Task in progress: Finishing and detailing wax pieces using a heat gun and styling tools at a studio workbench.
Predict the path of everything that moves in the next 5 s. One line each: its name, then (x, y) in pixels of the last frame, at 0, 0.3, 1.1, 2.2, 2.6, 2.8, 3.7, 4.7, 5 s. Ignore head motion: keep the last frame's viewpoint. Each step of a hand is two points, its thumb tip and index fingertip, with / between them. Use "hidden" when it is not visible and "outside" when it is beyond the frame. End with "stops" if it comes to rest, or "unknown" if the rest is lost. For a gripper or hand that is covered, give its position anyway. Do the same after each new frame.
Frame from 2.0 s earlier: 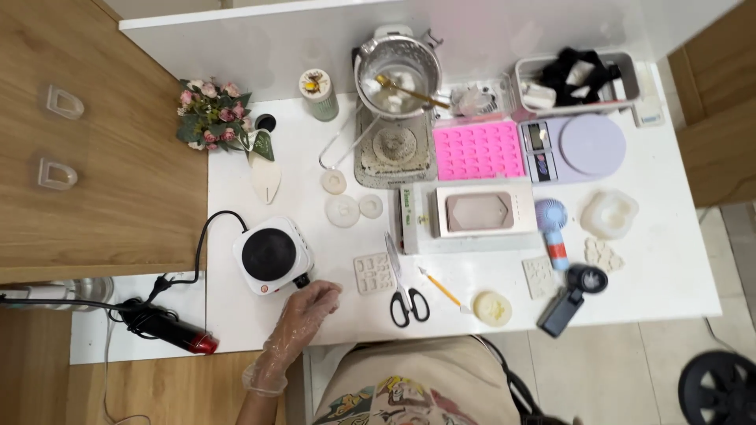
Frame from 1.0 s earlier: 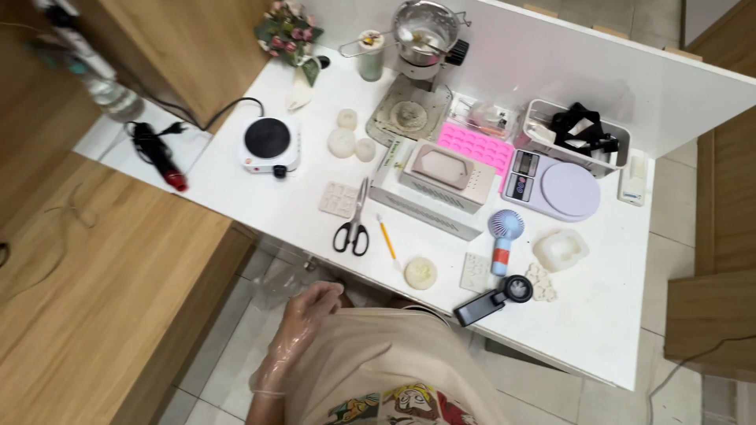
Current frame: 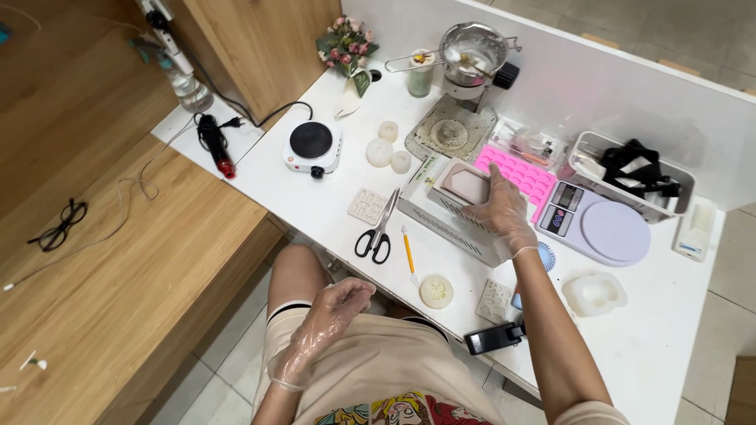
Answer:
dusty pink silicone mold with wax: (468, 184) (467, 188) (421, 226) (420, 216) (425, 216) (417, 218) (370, 217) (363, 162) (353, 163)
black handheld fan: (502, 336) (502, 336) (502, 336) (510, 324) (512, 321) (522, 327) (477, 218) (462, 172) (422, 188)
left hand: (367, 295)/(372, 294) (383, 297)/(386, 297) (381, 185)/(442, 190) (374, 186)/(429, 178) (376, 187)/(434, 185) (367, 189)/(424, 184) (327, 191)/(379, 169) (311, 144)/(367, 111) (307, 144)/(366, 109)
right hand: (460, 213)/(492, 164) (466, 213)/(493, 165) (427, 258)/(466, 178) (493, 343)/(474, 354) (493, 311)/(514, 340) (498, 324)/(525, 338) (447, 243)/(460, 218) (432, 195)/(445, 166) (398, 214)/(409, 185)

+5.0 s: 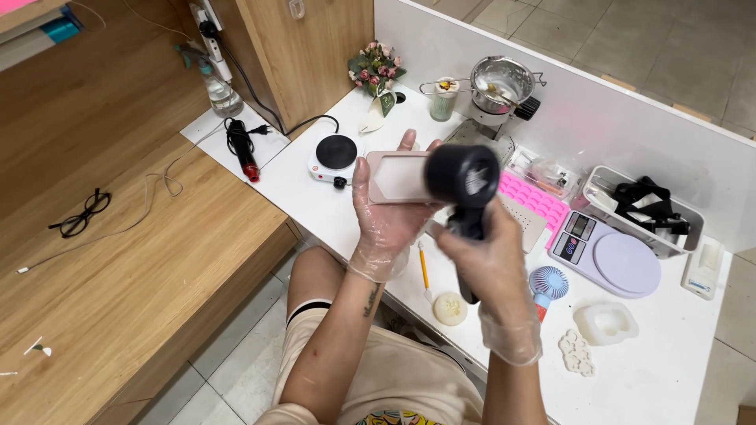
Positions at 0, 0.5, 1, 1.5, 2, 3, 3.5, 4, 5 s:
dusty pink silicone mold with wax: (404, 177) (396, 176) (398, 176) (402, 179) (405, 178) (425, 183) (427, 188) (419, 190) (439, 204)
black handheld fan: (465, 207) (492, 197) (493, 208) (497, 209) (523, 209) (506, 219) (515, 213) (481, 223) (515, 209)
left hand: (356, 157)/(412, 130) (343, 157)/(400, 130) (343, 157)/(401, 130) (348, 157)/(406, 132) (352, 156)/(409, 132) (376, 159)/(426, 145) (396, 165)/(435, 150) (380, 176)/(436, 155) (398, 170)/(444, 156)
right hand: (439, 230)/(450, 203) (458, 215)/(473, 199) (460, 228)/(478, 204) (466, 231)/(482, 206) (482, 227)/(502, 210) (471, 237)/(487, 220) (477, 228)/(496, 204) (449, 244)/(467, 216) (482, 219)/(505, 193)

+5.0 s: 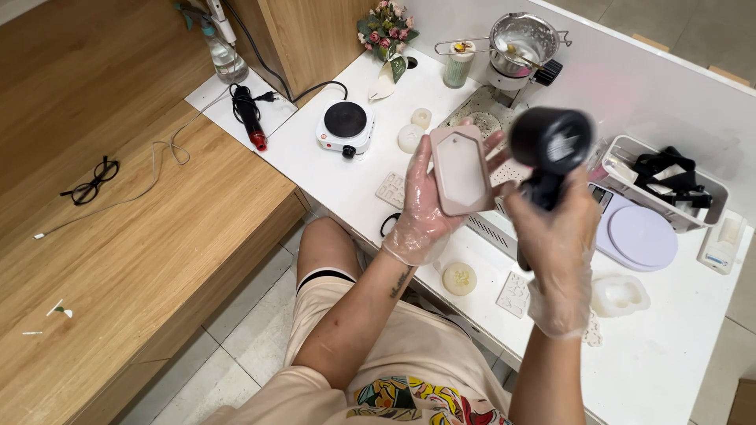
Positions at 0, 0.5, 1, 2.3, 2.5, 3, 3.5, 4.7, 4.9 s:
dusty pink silicone mold with wax: (462, 170) (450, 166) (451, 166) (444, 163) (434, 166) (460, 187) (476, 208) (486, 205) (484, 196)
black handheld fan: (546, 175) (511, 187) (527, 179) (522, 179) (493, 192) (522, 211) (559, 216) (589, 191) (524, 244)
left hand: (419, 134)/(469, 118) (410, 131)/(460, 117) (413, 129)/(463, 116) (398, 134)/(450, 115) (395, 143)/(445, 126) (443, 136)/(492, 141) (477, 165)/(520, 180) (481, 161)/(527, 174) (483, 160)/(530, 174)
right hand: (509, 185)/(535, 158) (481, 216)/(499, 175) (495, 201)/(507, 164) (493, 197)/(516, 170) (463, 217)/(481, 182) (495, 238)/(511, 203) (542, 251)/(550, 211) (565, 232)/(571, 191) (527, 282)/(520, 235)

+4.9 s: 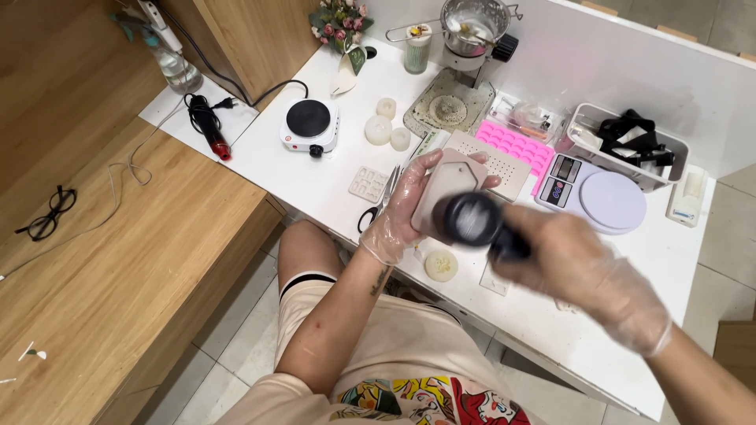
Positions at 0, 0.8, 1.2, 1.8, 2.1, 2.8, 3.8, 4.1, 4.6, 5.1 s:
dusty pink silicone mold with wax: (445, 187) (432, 194) (438, 186) (431, 185) (432, 191) (438, 187) (438, 198) (463, 209) (492, 194) (504, 194)
black handheld fan: (488, 230) (488, 201) (467, 233) (479, 221) (488, 212) (470, 242) (537, 298) (523, 308) stops
left hand: (439, 150)/(487, 159) (429, 149)/(475, 156) (427, 148)/(472, 153) (425, 147)/(473, 152) (428, 147)/(475, 153) (427, 149)/(475, 152) (414, 159)/(459, 166) (439, 173)/(474, 169) (457, 171)/(480, 148) (460, 174)/(494, 160)
right hand: (494, 268)/(483, 222) (492, 244)/(495, 212) (482, 259)/(479, 221) (487, 260)/(477, 211) (490, 258)/(480, 217) (483, 274)/(482, 234) (519, 304)/(551, 302) (513, 233)/(480, 237) (530, 230)/(527, 222) (551, 224)/(549, 220)

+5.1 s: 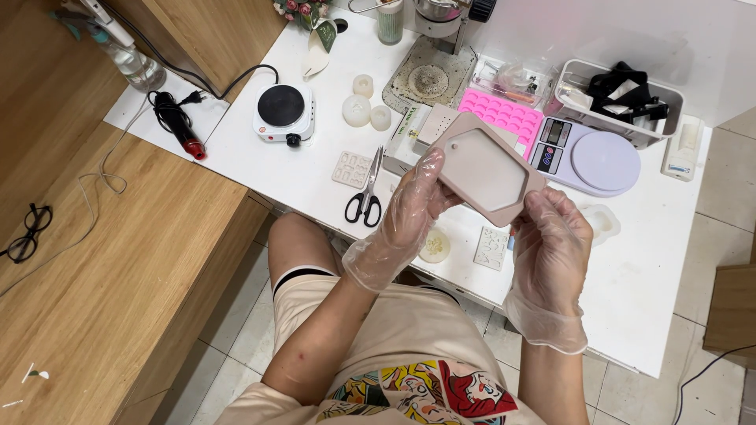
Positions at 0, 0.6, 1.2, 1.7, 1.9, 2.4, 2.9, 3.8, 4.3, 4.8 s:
dusty pink silicone mold with wax: (484, 170) (488, 170) (481, 165) (476, 193) (469, 204) (466, 205) (461, 225) (456, 225) (454, 233) (451, 235)
left hand: (432, 154)/(470, 133) (436, 156)/(473, 138) (429, 149)/(463, 135) (446, 157)/(468, 160) (453, 158)/(473, 167) (451, 158)/(469, 173) (467, 177)/(470, 187) (463, 173)/(470, 189) (466, 182)/(467, 197) (461, 182)/(455, 194)
right hand: (538, 197)/(536, 193) (541, 198)/(535, 192) (519, 202)/(519, 199) (519, 197)/(511, 185) (505, 203)/(499, 196) (497, 200)/(496, 198) (496, 193)/(492, 191) (495, 189)/(490, 191) (487, 195)/(481, 199) (484, 196)/(477, 194)

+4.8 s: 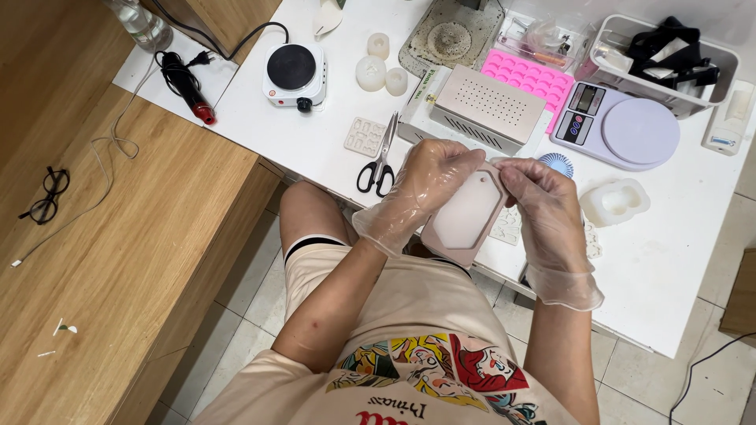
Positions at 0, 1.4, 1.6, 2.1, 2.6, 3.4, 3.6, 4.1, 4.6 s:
dusty pink silicone mold with wax: (467, 213) (341, 156) (345, 162) (396, 185) (432, 211) (439, 218) stops
yellow sculpting tool with white tips: (408, 170) (408, 170) (395, 182) (455, 166) (442, 200) (437, 205) (438, 207) (447, 207) (463, 212)
left hand: (480, 156)/(473, 167) (304, 126)/(343, 113) (313, 128)/(349, 119) (377, 136)/(408, 141) (425, 156)/(454, 168) (439, 161)/(459, 182) (440, 162)/(459, 184) stops
right hand: (506, 172)/(498, 169) (422, 205)/(432, 205) (418, 208)/(425, 210) (498, 183)/(500, 184) (483, 211)/(484, 203) stops

